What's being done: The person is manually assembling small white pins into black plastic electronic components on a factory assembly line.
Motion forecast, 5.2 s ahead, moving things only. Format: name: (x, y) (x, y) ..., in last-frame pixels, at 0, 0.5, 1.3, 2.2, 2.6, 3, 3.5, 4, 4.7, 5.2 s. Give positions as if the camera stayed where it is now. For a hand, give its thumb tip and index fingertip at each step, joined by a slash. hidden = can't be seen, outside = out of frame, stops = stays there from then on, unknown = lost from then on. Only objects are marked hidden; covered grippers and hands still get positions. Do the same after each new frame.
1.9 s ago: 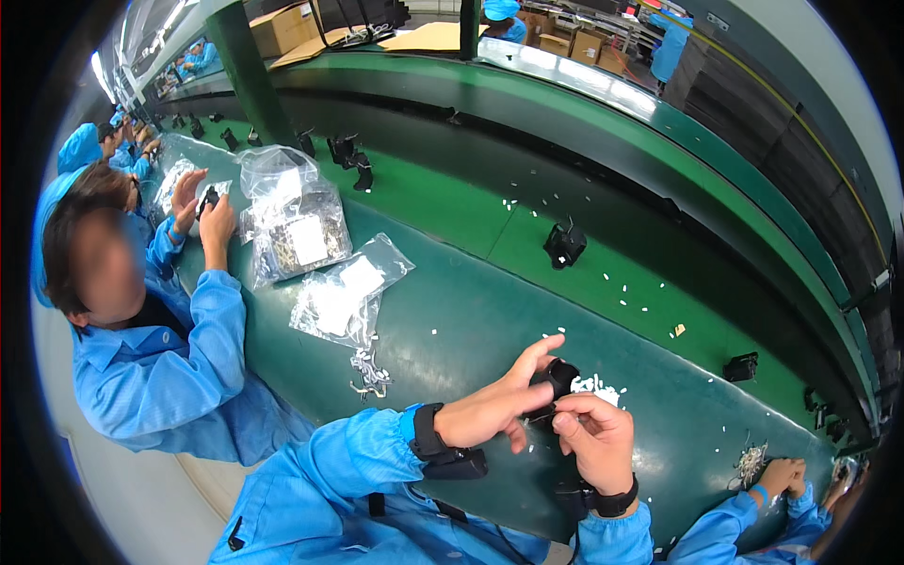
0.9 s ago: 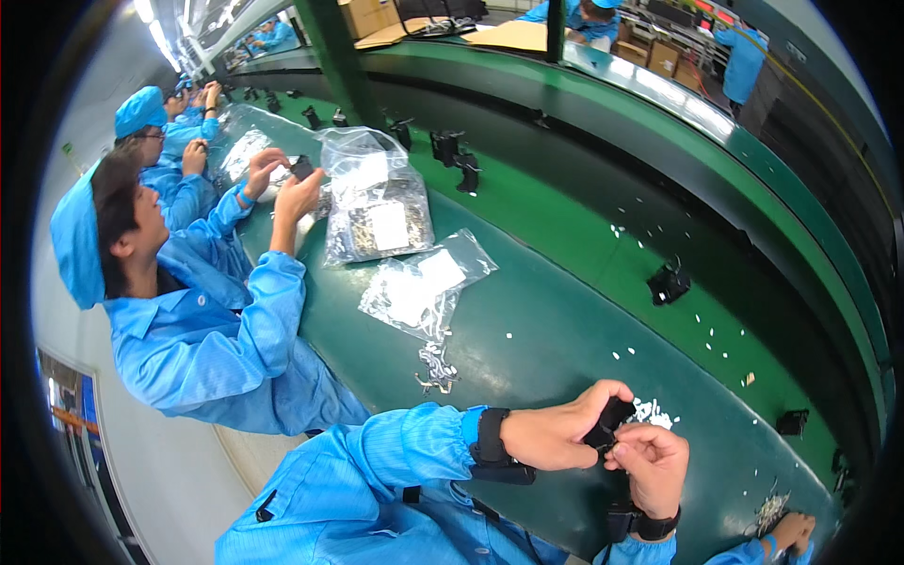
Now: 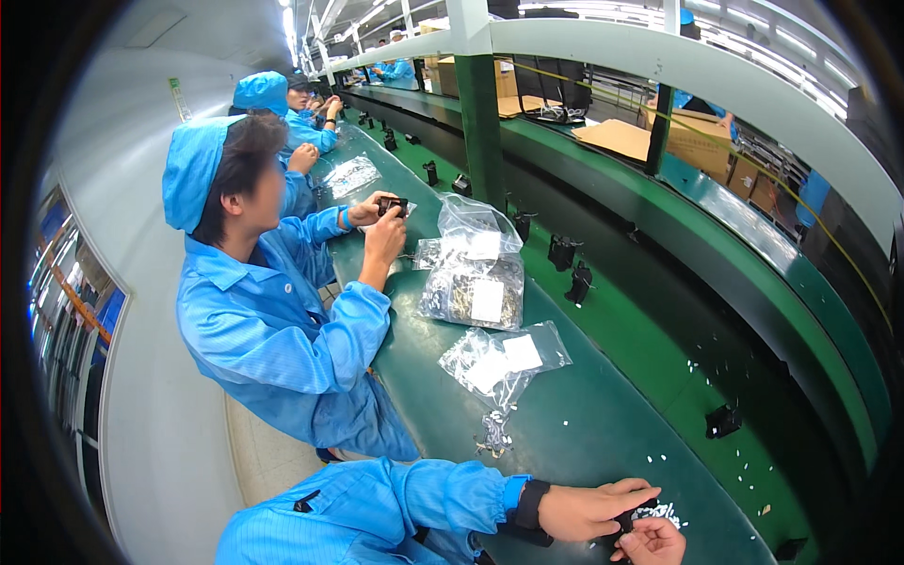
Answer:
black plastic housing: (636, 516) (638, 516) (667, 485) (687, 487) (694, 500) (693, 493) (688, 481) (687, 501) (694, 498) (697, 489)
left hand: (608, 528)/(658, 487) (618, 539)/(664, 494) (616, 505)/(649, 464) (630, 511)/(632, 500) (622, 532)/(629, 519) (618, 530)/(627, 513) (622, 515)/(627, 498) (619, 527)/(630, 512) (623, 524)/(638, 509) (625, 507)/(665, 489)
right hand: (627, 537)/(634, 522) (626, 538)/(632, 529) (619, 521)/(622, 512) (630, 528)/(640, 517) (635, 530)/(633, 527) (637, 538)/(654, 537) (637, 540)/(644, 533) (588, 545)/(604, 545) (615, 543)/(632, 541) (686, 503)/(716, 476)

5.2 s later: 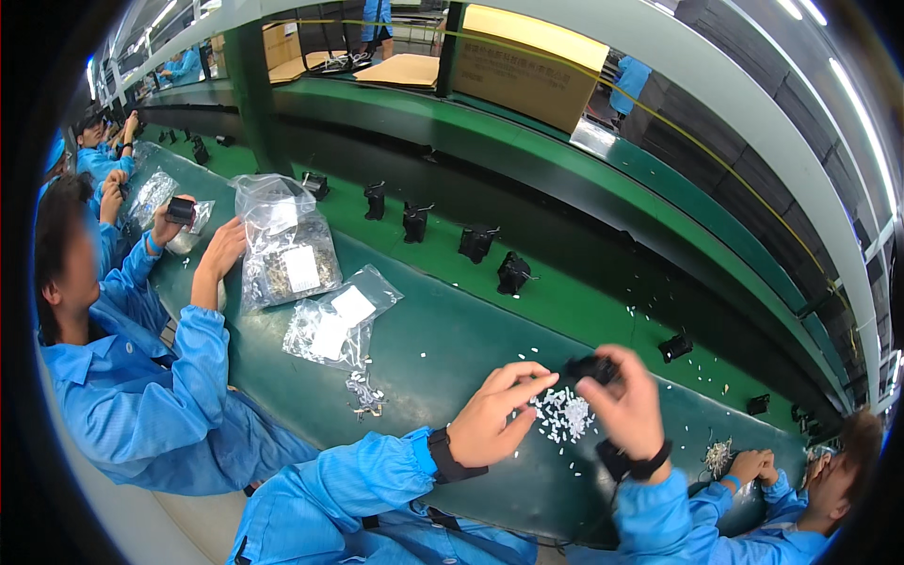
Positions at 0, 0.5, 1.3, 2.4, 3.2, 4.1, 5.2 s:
black plastic housing: (590, 371) (632, 298) (690, 329) stops
bent metal lever: hidden hidden hidden (396, 376) (404, 366) (550, 429) (549, 440)
left hand: (530, 411)/(560, 380) (523, 372)/(537, 358) (532, 536)/(566, 534) (513, 535)/(564, 529) (516, 528)/(566, 519) (536, 419)/(536, 408) (538, 442)/(542, 449)
right hand: (589, 383)/(606, 349) (628, 317)/(641, 272) (447, 388)/(437, 376) (417, 375)/(412, 363) (423, 366)/(418, 352) (566, 439)/(567, 429) (561, 442)/(566, 430)

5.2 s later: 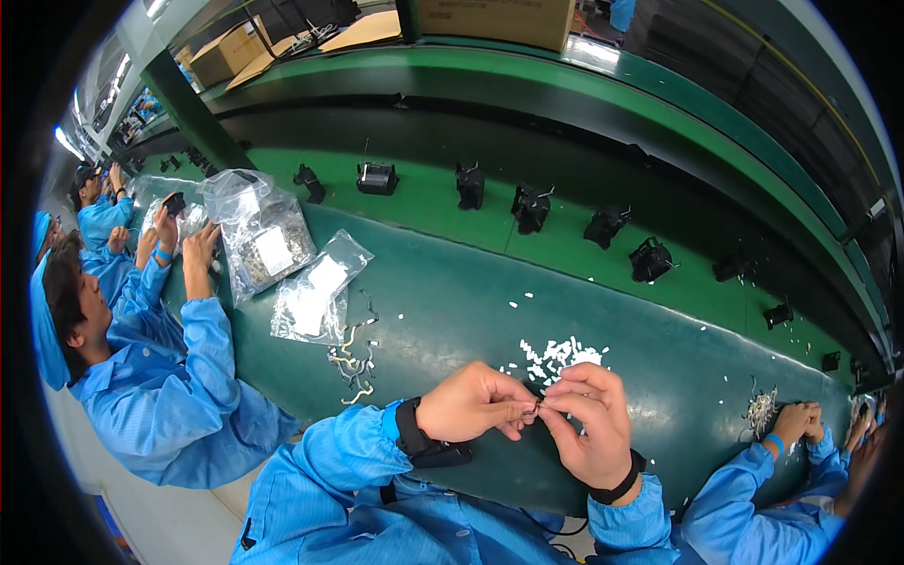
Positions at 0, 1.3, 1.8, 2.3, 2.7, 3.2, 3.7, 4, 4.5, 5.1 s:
bent metal lever: (538, 405) (531, 393) (533, 382) (533, 386) hidden hidden hidden hidden hidden (589, 323)
left hand: (527, 408)/(535, 415) (538, 398)/(553, 397) (543, 393)/(553, 389) (545, 396)/(551, 385) (552, 390)/(559, 369) (556, 380)/(561, 363) (550, 380)/(559, 378) (528, 342)/(547, 361) (509, 329)/(529, 346) (555, 257)/(549, 213)
right hand: (552, 408)/(550, 396) (552, 402)/(556, 391) (556, 397)/(560, 390) (561, 394)/(565, 386) (563, 379)/(568, 372) (562, 371)/(566, 368) (564, 368)/(558, 375) (592, 349)/(579, 349) (614, 333)/(606, 334) (612, 328)/(606, 327)

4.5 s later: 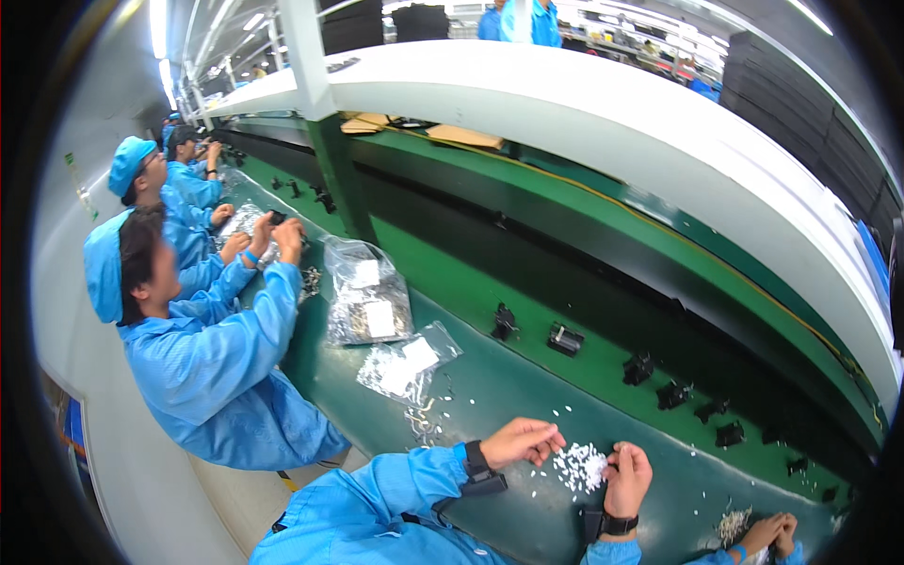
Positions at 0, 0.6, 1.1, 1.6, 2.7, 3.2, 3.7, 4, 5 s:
bent metal lever: hidden (609, 438) (608, 434) (624, 451) (583, 456) (576, 452) (567, 449) (557, 446) (551, 445)
black plastic housing: (565, 340) (565, 340) (576, 339) (574, 414) (569, 425) (564, 417) (566, 419) (564, 417) (563, 430)
left hand: (551, 430)/(561, 445) (597, 385)/(602, 351) (582, 364)/(582, 334) (552, 415)/(578, 376) (552, 448)/(575, 395) (547, 436)/(566, 382) (545, 430)/(569, 385) (548, 433)/(569, 386) (556, 456)/(575, 399)
right hand: (626, 448)/(620, 449) (625, 444)/(621, 443) (625, 442)/(621, 441) (638, 457)/(640, 452) (588, 459)/(595, 452) (581, 456)/(590, 447) (575, 453)/(583, 443) (569, 453)/(576, 444) (569, 455)/(562, 442)

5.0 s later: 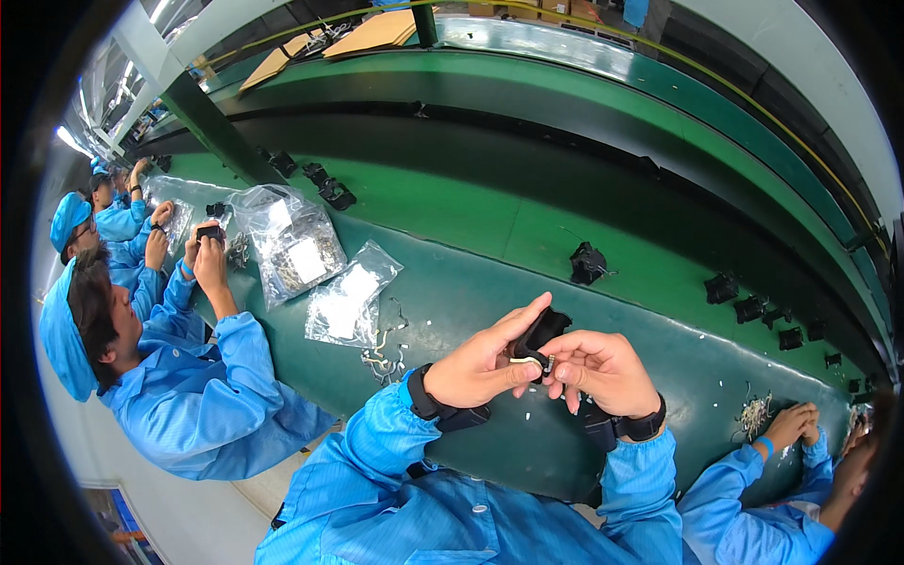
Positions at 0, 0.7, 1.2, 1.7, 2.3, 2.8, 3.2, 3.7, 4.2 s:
bent metal lever: (530, 362) (531, 359) (535, 355) (526, 347) (523, 350) (547, 357) (529, 345) (521, 325) (540, 327)
black plastic housing: (540, 339) (544, 343) (540, 342) (536, 335) (540, 339) (552, 340) (533, 346) (527, 322) (534, 313)
left hand: (540, 375)/(547, 295) (541, 381)/(552, 306) (544, 381)/(556, 306) (542, 369)/(545, 298) (539, 367)/(550, 303) (549, 380)/(550, 306) (539, 374)/(524, 326) (530, 352)/(525, 337) (516, 344)/(532, 336)
right hand: (555, 372)/(543, 354) (556, 371)/(549, 363) (558, 374)/(557, 366) (558, 368)/(548, 357) (551, 372)/(544, 363) (565, 332)/(560, 323) (560, 347)/(554, 334) (594, 332)/(594, 322) (547, 352)/(550, 343)

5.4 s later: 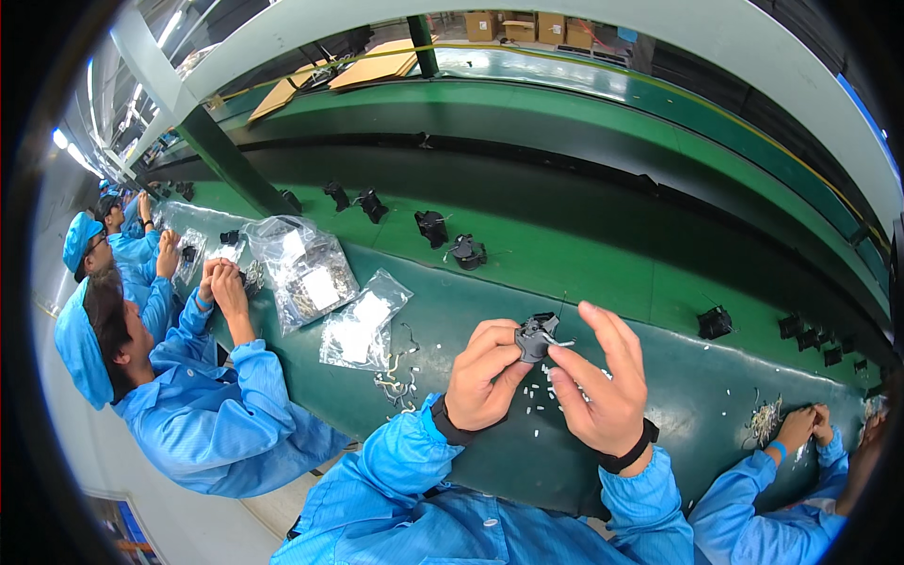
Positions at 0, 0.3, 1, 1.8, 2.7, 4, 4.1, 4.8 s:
black plastic housing: (537, 338) (543, 347) (517, 353) (590, 303) (635, 307) stops
left hand: (533, 365)/(533, 352) (537, 379)/(531, 369) (517, 368)/(496, 379) (542, 345)/(556, 325) (495, 305)/(535, 308) (494, 294)/(518, 302) stops
right hand: (558, 372)/(560, 342) (568, 365)/(576, 347) (529, 384)/(538, 354) (609, 307)/(621, 273) (517, 332)/(511, 319) (507, 308)/(498, 302) stops

